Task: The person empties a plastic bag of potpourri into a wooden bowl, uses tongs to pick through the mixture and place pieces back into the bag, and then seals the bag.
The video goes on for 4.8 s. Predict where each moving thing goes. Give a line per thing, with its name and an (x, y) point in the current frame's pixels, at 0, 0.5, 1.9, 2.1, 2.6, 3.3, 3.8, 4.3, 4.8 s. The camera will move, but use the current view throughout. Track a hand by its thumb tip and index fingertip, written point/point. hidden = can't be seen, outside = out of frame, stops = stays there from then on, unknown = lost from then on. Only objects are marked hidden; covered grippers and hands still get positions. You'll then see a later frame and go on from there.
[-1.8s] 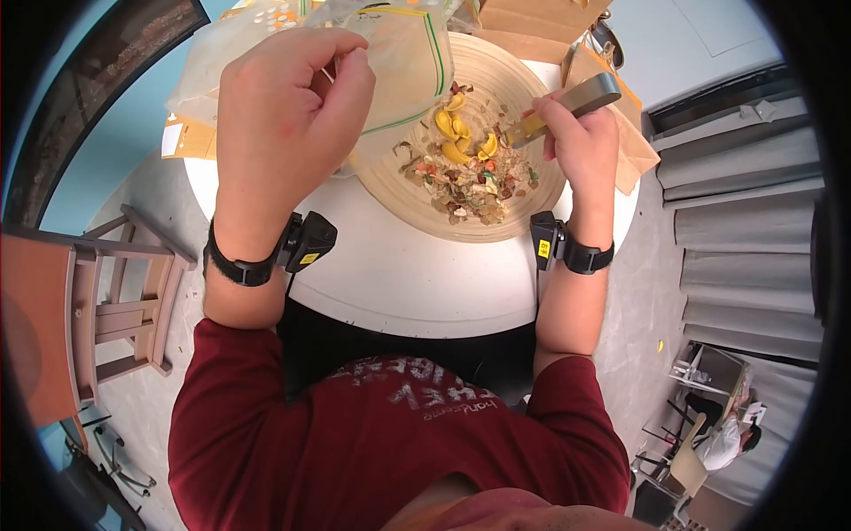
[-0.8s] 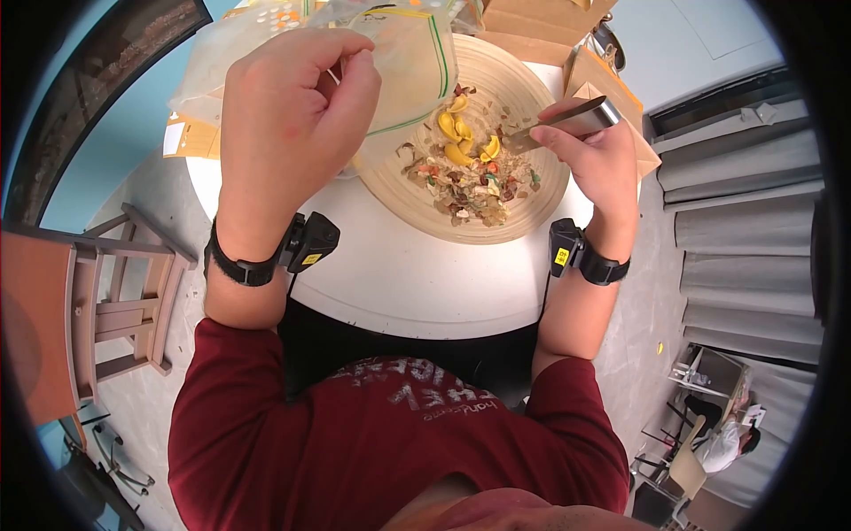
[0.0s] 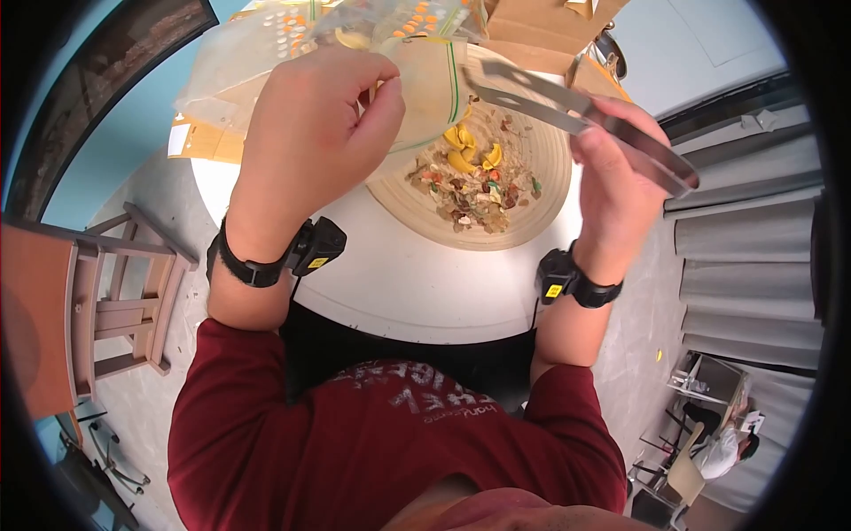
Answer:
metal tongs: (582, 117) (558, 134) (591, 109) (582, 103) (552, 126) (576, 123) (583, 115) (562, 129) (567, 129)
clear zip bag with green seal: (415, 101) (401, 87) (416, 99) (407, 94) (378, 80) (398, 87) (410, 98) (395, 87) (399, 89)
left hand: (387, 85)/(387, 78) (365, 75)/(369, 66) (387, 88)/(384, 86) (362, 74)/(373, 63) (322, 53)/(341, 39) (352, 69)/(365, 61) (368, 80)/(381, 67) (345, 65)/(360, 53) (352, 69)/(367, 58)
right hand: (568, 133)/(583, 99) (537, 134)/(546, 123) (602, 117)/(608, 91) (600, 109)/(610, 85) (541, 112)/(556, 113) (559, 111)/(568, 111) (584, 105)/(593, 95) (540, 127)/(552, 122) (540, 126)/(551, 121)

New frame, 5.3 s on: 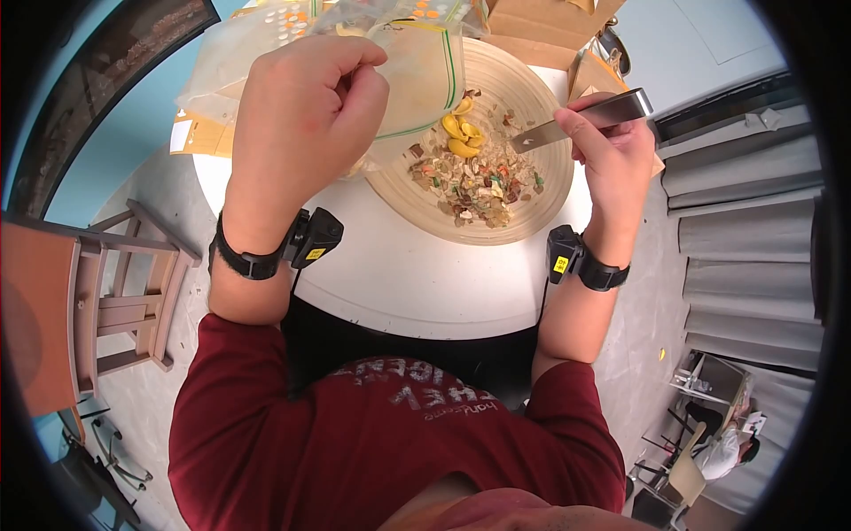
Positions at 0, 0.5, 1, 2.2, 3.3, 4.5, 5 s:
metal tongs: (581, 121) (575, 124) (558, 121) (565, 103) (523, 121) (496, 131) (495, 131)
clear zip bag with green seal: (407, 89) (406, 89) (406, 90) (380, 78) (363, 74) stops
left hand: (364, 74)/(375, 61) (367, 74)/(375, 61) (367, 72)/(375, 60) (332, 56)/(341, 46) (304, 48)/(321, 32) (312, 53)/(325, 41) (314, 53)/(327, 41)
right hand: (562, 113)/(570, 111) (553, 117)/(565, 116) (531, 122)/(546, 114) (556, 115)/(578, 74) (502, 123)/(509, 117) (469, 147)/(473, 143) (469, 150)/(473, 144)

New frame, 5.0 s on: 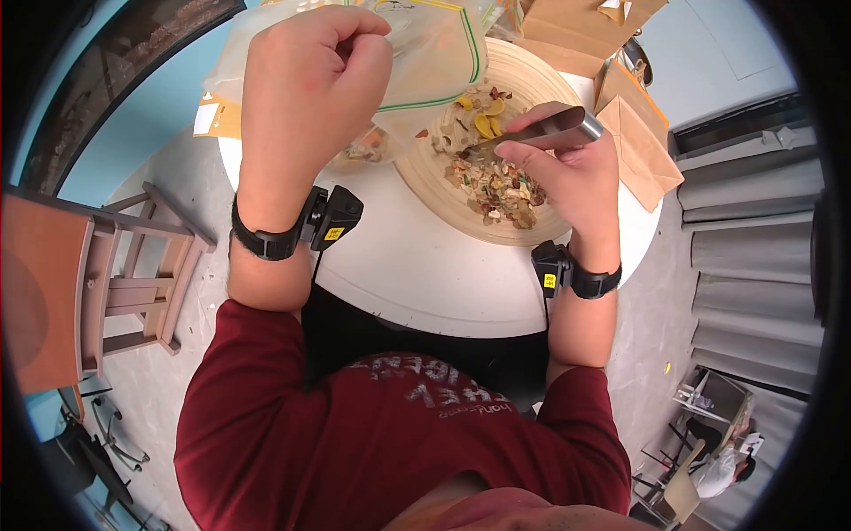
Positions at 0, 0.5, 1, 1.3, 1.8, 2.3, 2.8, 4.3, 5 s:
metal tongs: (532, 134) (620, 120) (517, 119) (496, 119) (505, 122) (625, 107) (604, 133) (592, 147) (548, 140)
clear zip bag with green seal: (412, 72) (429, 81) (373, 64) (373, 68) (384, 72) (430, 80) (427, 79) (448, 94) (440, 96)
reddish-brown dried petal: (422, 133) (422, 133) (422, 133) (422, 133) (428, 136) (515, 59) hidden hidden hidden
left hand: (361, 41)/(373, 31) (386, 52)/(399, 45) (313, 19)/(325, 16) (321, 24)/(338, 21) (332, 27)/(350, 24) (392, 60)/(399, 48) (385, 54)/(398, 44) (415, 76)/(424, 71) (417, 76)/(425, 63)
right hand: (506, 151)/(510, 145) (605, 133)/(635, 103) (498, 128)/(510, 102) (481, 125)/(488, 102) (495, 121)/(501, 111) (641, 114)/(647, 92) (586, 136)/(594, 133) (575, 162)/(584, 160) (527, 166)/(531, 145)

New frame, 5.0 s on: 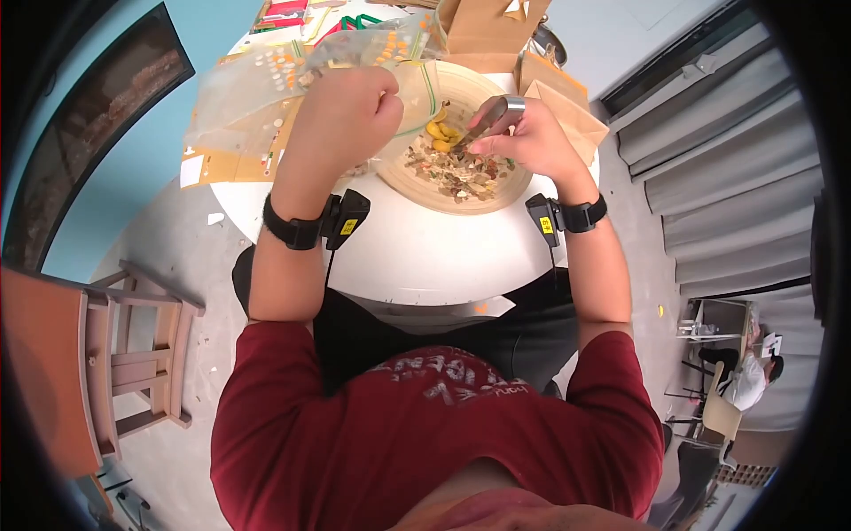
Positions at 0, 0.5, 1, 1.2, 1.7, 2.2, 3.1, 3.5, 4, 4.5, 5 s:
metal tongs: (487, 123) (507, 129) (507, 57) (531, 75) (493, 110) (524, 71) (506, 66) (512, 47) (468, 70) (454, 67) (477, 66)
clear zip bag with green seal: (406, 109) (409, 111) (406, 111) (394, 106) (394, 107) (398, 109) (376, 99) (373, 100) (362, 98) stops
left hand: (388, 97)/(390, 88) (395, 106)/(396, 93) (385, 114)/(387, 92) (370, 113)/(373, 93) (366, 108)/(373, 92) (372, 109)/(377, 92) (347, 95)/(351, 82) (340, 92)/(344, 80) (321, 94)/(327, 82) stops
right hand: (476, 146)/(475, 131) (490, 141)/(493, 130) (502, 62)/(511, 42) (511, 72)/(517, 66) (477, 124)/(482, 120) (518, 71)/(519, 55) (493, 57)/(498, 59) (500, 42)/(508, 37) (457, 64)/(472, 65) (435, 66)/(455, 70) (459, 61)/(473, 60)

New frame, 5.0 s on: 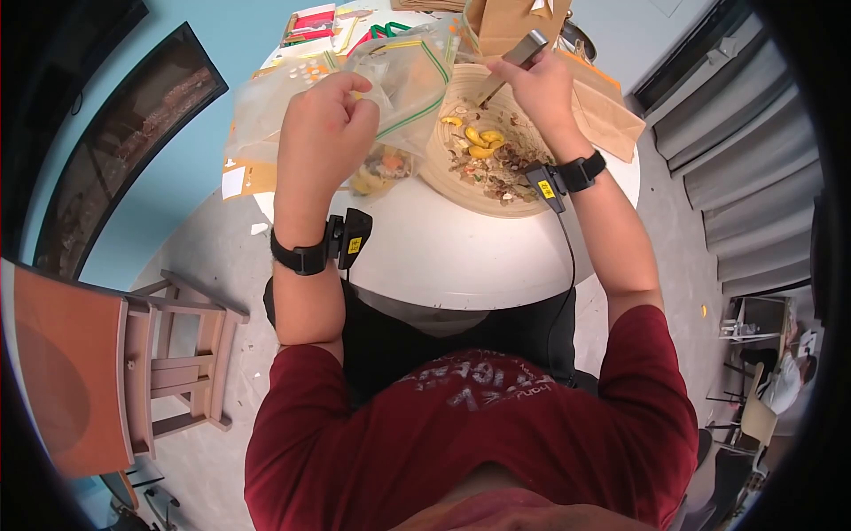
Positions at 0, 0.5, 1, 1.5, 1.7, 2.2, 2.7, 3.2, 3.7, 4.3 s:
metal tongs: (511, 66) (536, 34) (499, 69) (498, 70) (489, 67) (478, 71) (521, 29) (549, 95) (546, 115) (562, 62)
clear zip bag with green seal: (400, 104) (408, 104) (399, 101) (405, 99) (403, 98) (402, 100) (418, 105) (398, 103) (405, 105) (426, 105)
left hand: (357, 104)/(365, 90) (369, 104)/(374, 89) (358, 100)/(363, 87) (367, 93)/(371, 83) (365, 92)/(368, 82) (365, 93)/(367, 84) (391, 101)/(388, 88) (359, 97)/(366, 80) (371, 94)/(380, 83) (402, 105)/(404, 101)
right hand: (492, 63)/(506, 61) (533, 23)/(533, 19) (479, 77)/(489, 73) (478, 76)/(491, 68) (471, 76)/(485, 69) (463, 82)/(478, 78) (506, 28)/(512, 17) (534, 96)/(542, 90) (529, 127)/(536, 120) (552, 63)/(552, 48)

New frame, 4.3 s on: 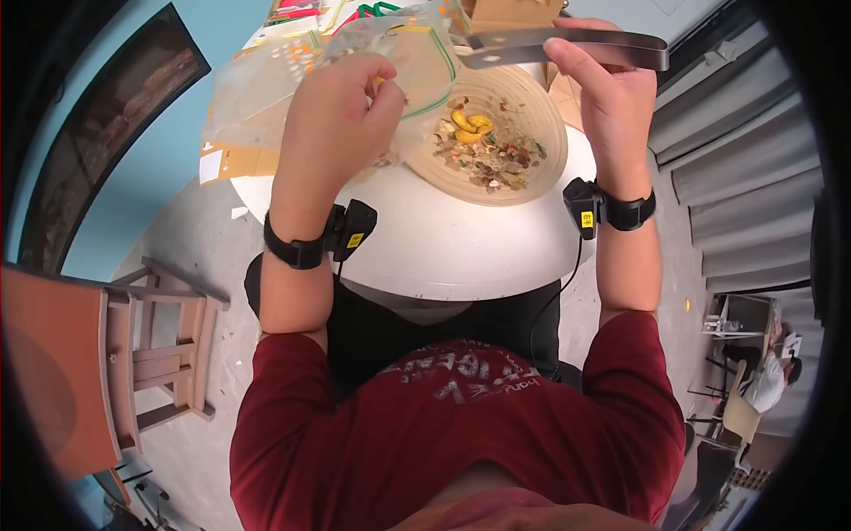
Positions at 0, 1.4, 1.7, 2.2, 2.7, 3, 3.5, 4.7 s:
metal tongs: (561, 46) (538, 74) (557, 42) (500, 100) (495, 85) (486, 79) (494, 79) (522, 88)
clear zip bag with green seal: (412, 85) (402, 89) (404, 86) (397, 86) (396, 85) (398, 85) (394, 86) (402, 83)
left hand: (386, 85)/(388, 80) (371, 84)/(371, 77) (375, 86)/(375, 82) (364, 83)/(365, 81) (365, 82)/(364, 81) (366, 81)/(366, 77) (362, 80)/(360, 80) (372, 80)/(372, 73)
right hand: (551, 47)/(552, 31) (520, 73)/(526, 64) (560, 40)/(559, 21) (477, 113)/(485, 102) (472, 100)/(479, 91) (460, 95)/(470, 89) (472, 88)/(480, 84) (503, 91)/(512, 90)

